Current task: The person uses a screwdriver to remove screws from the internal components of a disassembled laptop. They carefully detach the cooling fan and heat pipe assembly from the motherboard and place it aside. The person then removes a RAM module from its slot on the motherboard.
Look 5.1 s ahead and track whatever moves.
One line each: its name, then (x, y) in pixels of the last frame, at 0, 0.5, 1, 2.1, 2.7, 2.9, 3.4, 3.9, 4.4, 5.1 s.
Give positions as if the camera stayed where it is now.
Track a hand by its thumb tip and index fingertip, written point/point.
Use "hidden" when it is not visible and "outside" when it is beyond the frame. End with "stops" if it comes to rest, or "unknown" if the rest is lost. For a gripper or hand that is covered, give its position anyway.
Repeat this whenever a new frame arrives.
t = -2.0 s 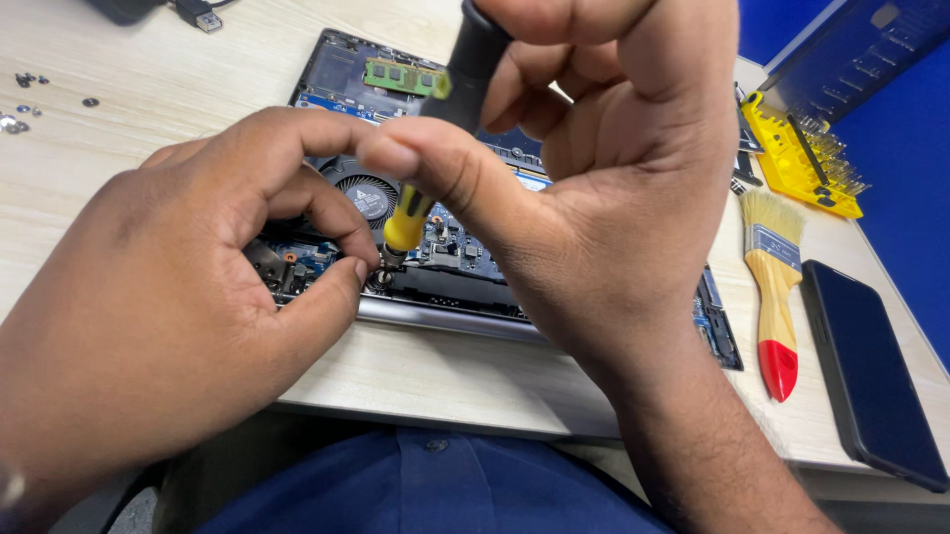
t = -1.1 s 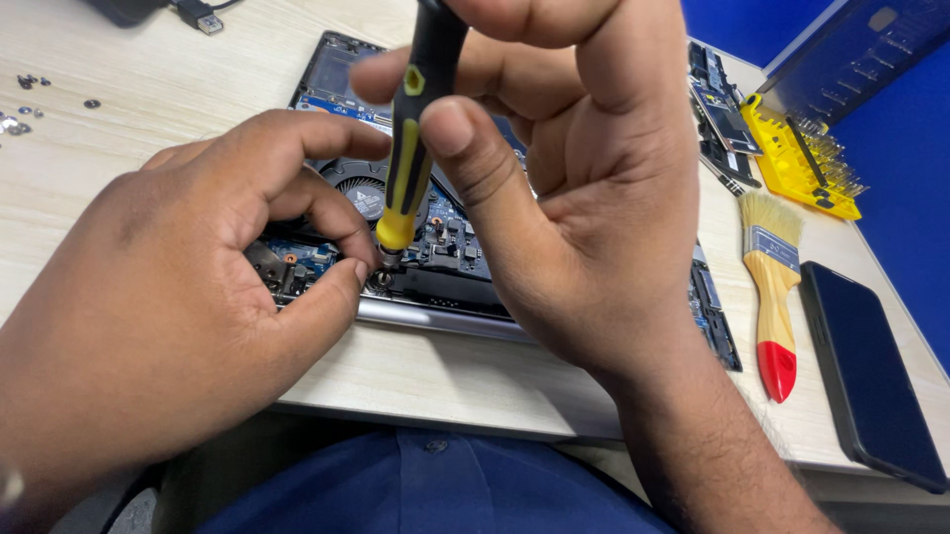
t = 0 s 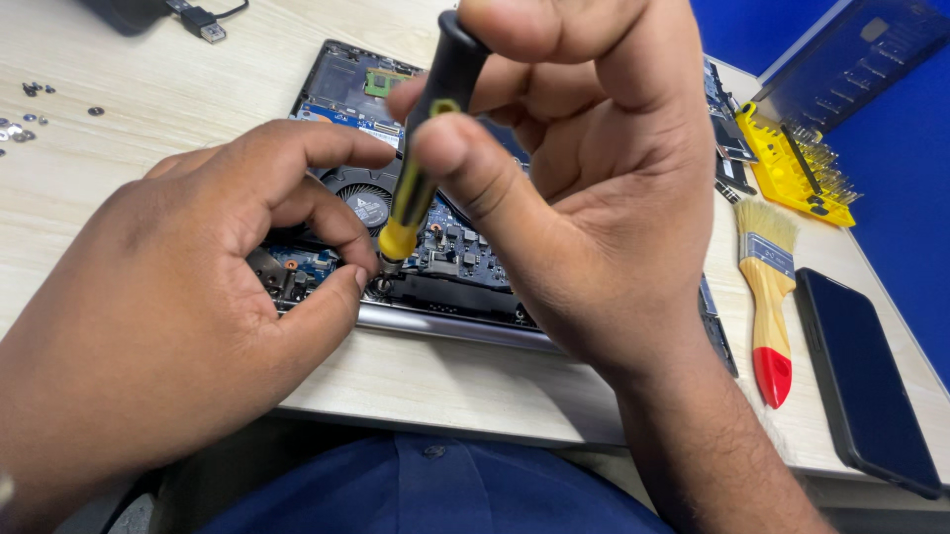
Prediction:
yellow and black screwdriver: (426, 145) (404, 134) (411, 124) (747, 168) (745, 177) (710, 187) (809, 167) (836, 223) (800, 197) (762, 196)
left hand: (358, 280)/(370, 149) (355, 278)/(366, 146) (358, 279)/(367, 135) (430, 268)/(440, 192) (477, 310)/(475, 271) (479, 317)/(482, 270) (485, 317)/(485, 268) (486, 322)/(486, 266) (485, 322)/(482, 267) (462, 285)/(466, 148)
right hand: (431, 141)/(512, 48) (416, 147)/(479, 29) (416, 147)/(472, 25) (738, 195)/(881, 106) (736, 200)/(852, 126) (704, 194)/(822, 128) (808, 184)/(811, 193) (817, 191)/(815, 195) (805, 198)/(795, 198) (791, 197)/(770, 199)

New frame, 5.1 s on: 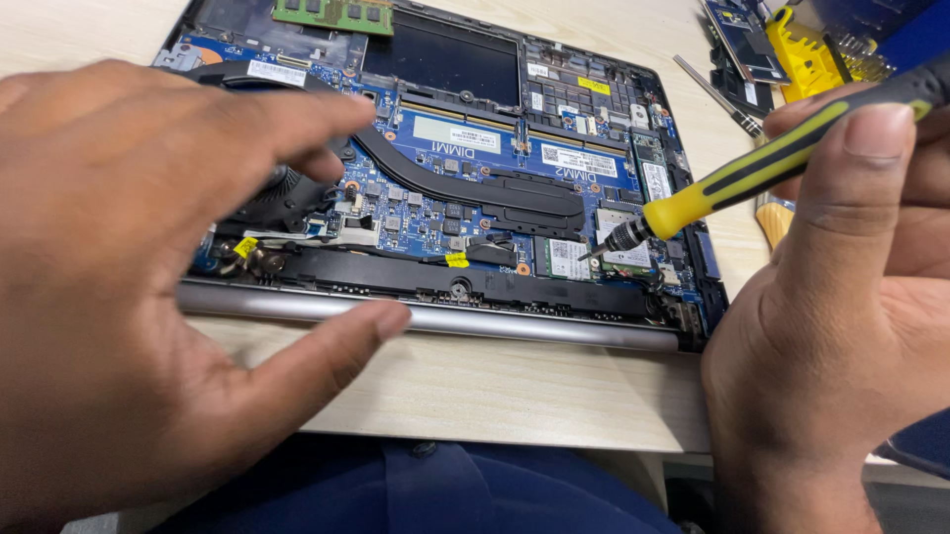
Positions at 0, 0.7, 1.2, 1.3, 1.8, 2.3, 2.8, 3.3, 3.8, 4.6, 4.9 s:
yellow and black screwdriver: (772, 160) (719, 137) (707, 147) (695, 142) (652, 149) (632, 147) (646, 153) (639, 114) outside outside outside
left hand: (360, 299)/(338, 112) (123, 182)/outside (129, 180)/outside (128, 184)/outside (125, 191)/outside outside/(127, 37) unknown
right hand: (814, 163)/(784, 163) (770, 165)/(755, 166) (751, 172)/(753, 171) (750, 175)/(760, 163) (716, 184)/(817, 170) (701, 192)/(795, 175) (737, 181)/(745, 164) (752, 85)/(683, 109) outside outside outside

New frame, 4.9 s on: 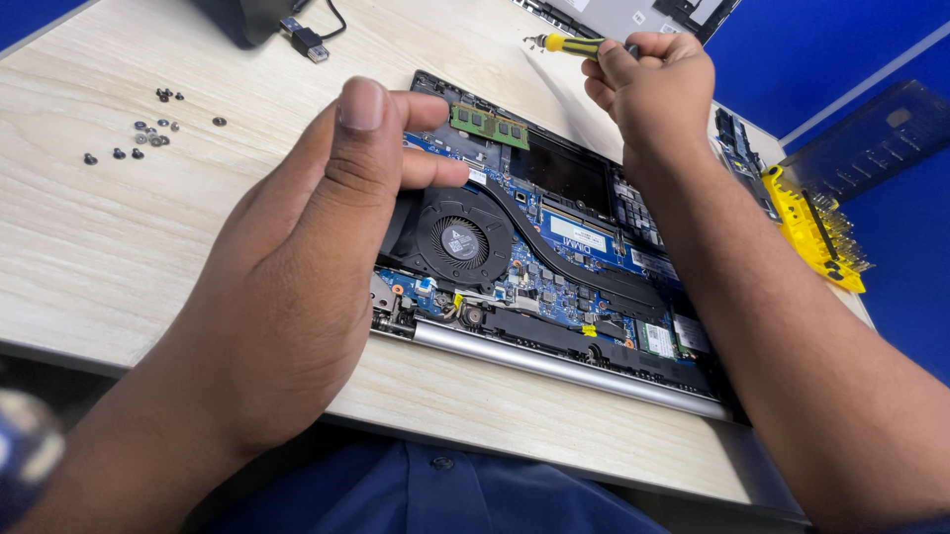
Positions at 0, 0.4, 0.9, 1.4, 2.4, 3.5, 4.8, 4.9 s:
yellow and black screwdriver: (585, 46) (646, 132) (610, 227) (611, 231) (607, 217) (617, 207) (546, 192) (534, 192)
tiny screw: (527, 40) (514, 95) (479, 244) (470, 242) (450, 239) (450, 240) (447, 303) (440, 323)
left hand: (351, 103)/(442, 128) (448, 194)/(449, 176) (456, 251)/(432, 223) (383, 211)/(373, 200) (406, 222)/(384, 215) (416, 221)/(376, 217) (381, 242)/(372, 230) (368, 250)/(367, 243)
right hand: (611, 44)/(632, 40) (739, 111)/(732, 115) (723, 206)/(706, 196) (722, 213)/(695, 190) (726, 198)/(690, 182) (729, 189)/(707, 164) (581, 201)/(697, 60) (550, 218)/(670, 67)

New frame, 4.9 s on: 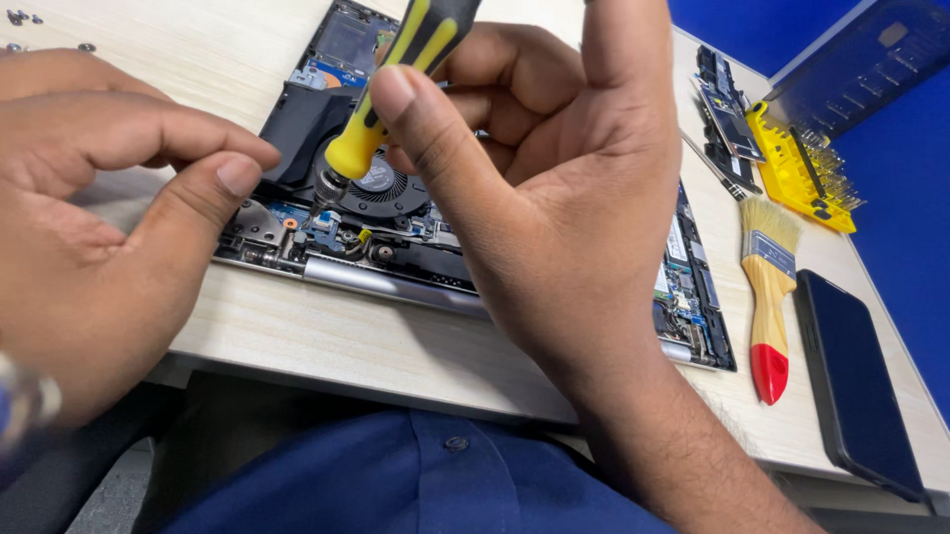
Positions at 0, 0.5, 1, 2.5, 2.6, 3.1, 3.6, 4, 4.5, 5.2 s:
yellow and black screwdriver: (401, 67) (362, 67) (360, 70) (315, 55) (316, 71) (321, 59) (289, 60) (286, 58) (294, 62) (293, 62)
tiny screw: (309, 223) (287, 227) (289, 223) hidden hidden hidden hidden hidden hidden hidden
left hand: (249, 158)/(252, 154) (250, 171)/(255, 167) (256, 177)/(254, 171) (260, 198)/(260, 183) (260, 198)/(261, 183) (268, 204)/(262, 190) (272, 206)/(263, 193) (314, 234)/(274, 188) (302, 228)/(275, 177) (311, 242)/(275, 186)
right hand: (407, 87)/outside (362, 86)/outside (365, 100)/outside (329, 79)/outside (334, 76)/outside (274, 90)/outside (251, 86)/outside (237, 83)/outside (233, 84)/outside (228, 85)/(341, 4)

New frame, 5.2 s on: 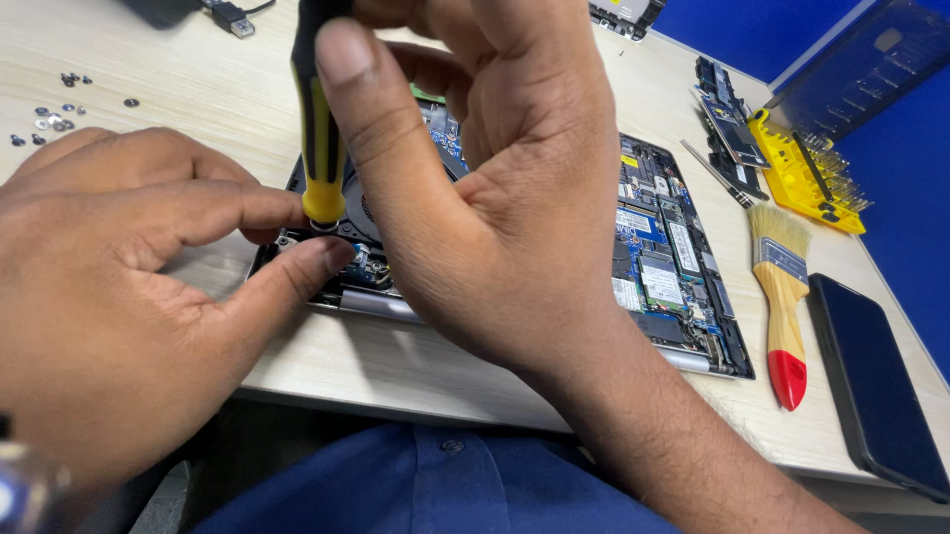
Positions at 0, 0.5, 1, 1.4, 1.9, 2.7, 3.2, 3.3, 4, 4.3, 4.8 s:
yellow and black screwdriver: (319, 111) (312, 118) (318, 110) (320, 82) (322, 50) (322, 108) (307, 136) (311, 136) (345, 124) (355, 126) (583, 92)
left hand: (332, 266)/(296, 215) (329, 263)/(293, 218) (321, 250)/(305, 215) (342, 245)/(302, 191) (336, 228)/(323, 180) (299, 208)/(313, 178) (206, 168)/(274, 145) (217, 177)/(287, 153) (216, 179)/(290, 164) (213, 180)/(294, 164) (226, 186)/(292, 169)
right hand: (263, 136)/(361, 56) (252, 146)/(353, 64) (242, 141)/(350, 63) (283, 127)/(394, 69) (263, 129)/(376, 87) (322, 117)/(393, 77) (354, 142)/(374, 73) (360, 132)/(378, 66) (391, 118)/(426, 44) (388, 114)/(441, 24) (641, 15)/outside

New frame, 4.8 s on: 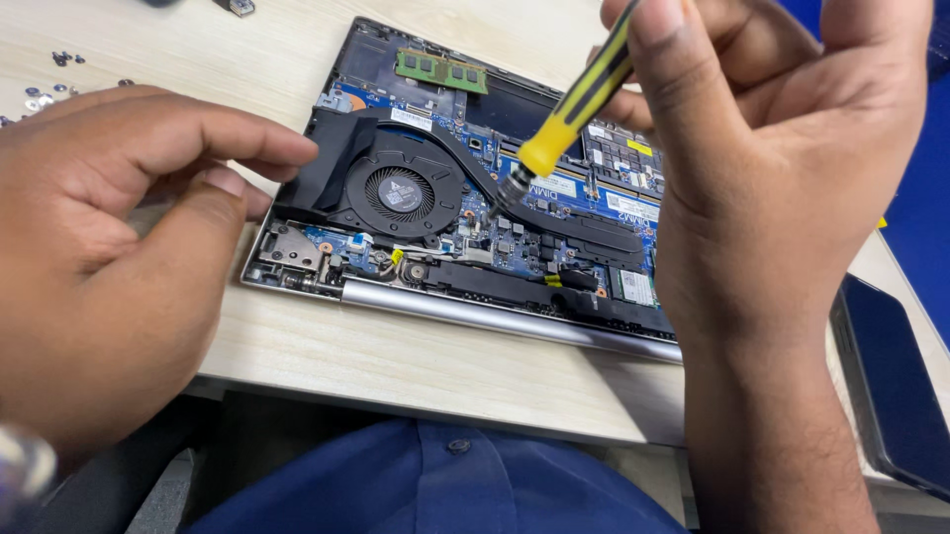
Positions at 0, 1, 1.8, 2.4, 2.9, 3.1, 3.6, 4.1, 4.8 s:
yellow and black screwdriver: (594, 82) (623, 89) (629, 99) (626, 98) (610, 91) (620, 93) (673, 96) (703, 104) (654, 90)
left hand: (221, 172)/(290, 157) (320, 202)/(275, 59) (354, 218)/(303, 82) (342, 215)/(288, 52) (341, 197)/(282, 75) (350, 195)/(299, 117) (369, 139)/(314, 115) (363, 134)/(322, 102) (305, 127)/(310, 70)
right hand: (657, 1)/outside (681, 65)/(751, 3) (689, 72)/(757, 11) (716, 89)/(767, 33) (726, 88)/(758, 39) (727, 80)/(754, 34) (738, 81)/(751, 40) (749, 76)/(748, 37) (746, 77)/(732, 25)

